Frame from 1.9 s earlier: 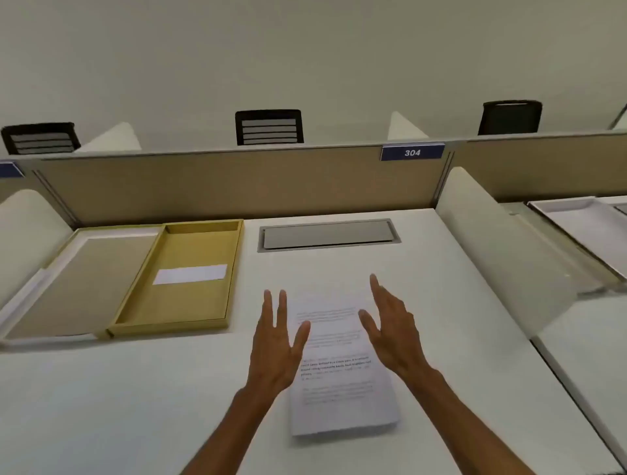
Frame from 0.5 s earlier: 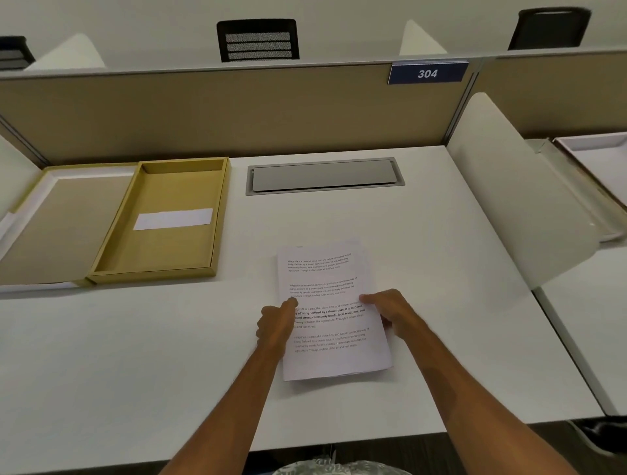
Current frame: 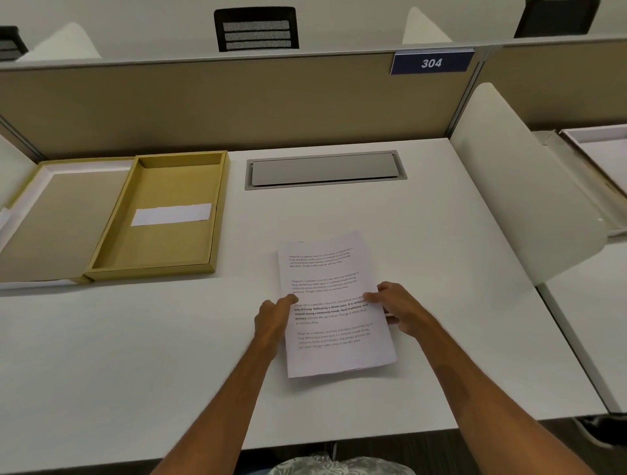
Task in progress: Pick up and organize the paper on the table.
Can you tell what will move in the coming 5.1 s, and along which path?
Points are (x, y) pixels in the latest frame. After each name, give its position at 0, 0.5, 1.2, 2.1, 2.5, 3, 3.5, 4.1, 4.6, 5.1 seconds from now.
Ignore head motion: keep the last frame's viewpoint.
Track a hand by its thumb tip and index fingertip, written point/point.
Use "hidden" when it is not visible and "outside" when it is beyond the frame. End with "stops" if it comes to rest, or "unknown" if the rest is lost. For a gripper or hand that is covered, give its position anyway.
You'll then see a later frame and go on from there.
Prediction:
stack of printed paper: (333, 305) (330, 309) (306, 276) (307, 281) (302, 278) (303, 277) (302, 275) (305, 283) stops
left hand: (295, 298)/(290, 307) (300, 306)/(298, 298) (267, 301)/(256, 280) (273, 299)/(248, 270) (226, 244)/(242, 252) (228, 245)/(244, 257) (229, 245)/(243, 254) (254, 299)/(252, 275) (247, 300)/(250, 280) (249, 304)/(250, 289)
right hand: (363, 296)/(367, 296) (357, 296)/(358, 290) (345, 293)/(345, 267) (341, 295)/(354, 266) (369, 237)/(363, 247) (364, 233)/(360, 244) (360, 235)/(356, 245) (352, 293)/(352, 267) (358, 288)/(351, 268) (355, 287)/(349, 268)

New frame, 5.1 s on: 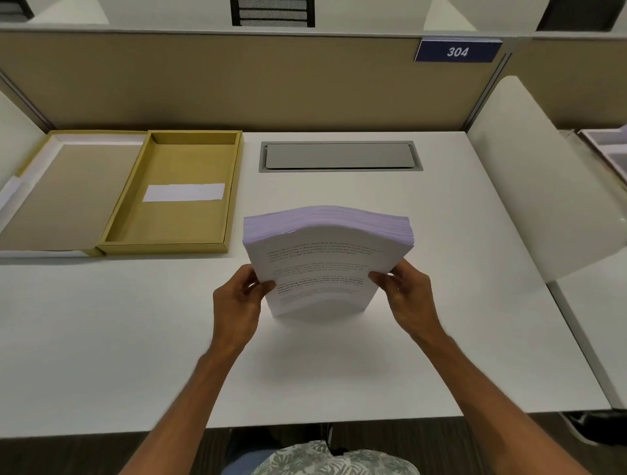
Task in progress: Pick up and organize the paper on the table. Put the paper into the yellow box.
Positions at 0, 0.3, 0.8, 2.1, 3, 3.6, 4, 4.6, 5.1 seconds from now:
stack of printed paper: (324, 263) (307, 256) (207, 234) (184, 188) (165, 180) (169, 182) (171, 183) (186, 191) (187, 190)
left hand: (268, 284)/(271, 268) (255, 268)/(246, 253) (151, 224)/(149, 223) (148, 177)/(142, 179) (104, 206)/(107, 199) (143, 204)/(145, 204) (149, 215)/(135, 202) (160, 229)/(127, 193) (159, 229)/(128, 194)
right hand: (375, 273)/(370, 253) (357, 253)/(354, 240) (250, 214)/(249, 214) (210, 173)/(218, 178) (178, 199)/(192, 186) (188, 202)/(190, 206) (187, 177)/(203, 174) (174, 150)/(197, 153) (172, 151)/(195, 147)

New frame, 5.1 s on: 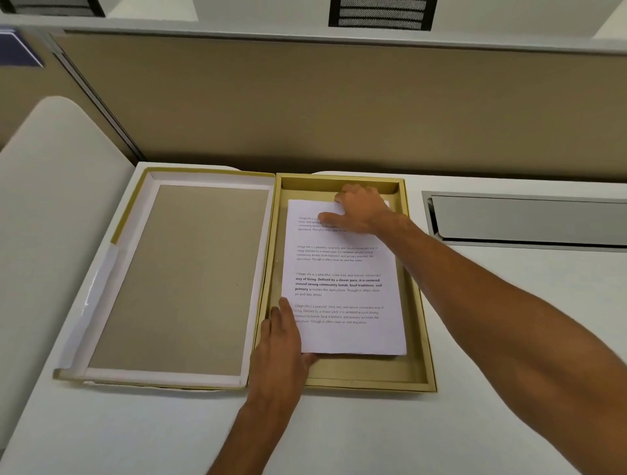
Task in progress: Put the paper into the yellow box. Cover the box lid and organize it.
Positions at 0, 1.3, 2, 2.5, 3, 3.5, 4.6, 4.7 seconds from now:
yellow box with hinged lid: (261, 276) (261, 276) (258, 273) (242, 274) (257, 267) (321, 271) (340, 276) (341, 276)
left hand: (323, 347)/(278, 291) (294, 285)/(283, 272) (168, 380)/(155, 376) (177, 388)/(126, 371) (236, 387)/(184, 364) (296, 394)/(282, 355) (312, 408)/(322, 372) (312, 412)/(322, 373)
right hand: (321, 214)/(339, 201) (374, 311)/(399, 283) (302, 444)/(320, 398) (296, 443)/(317, 392) (295, 441)/(316, 393) (303, 440)/(317, 392) (356, 448)/(354, 423) (362, 444)/(361, 427)

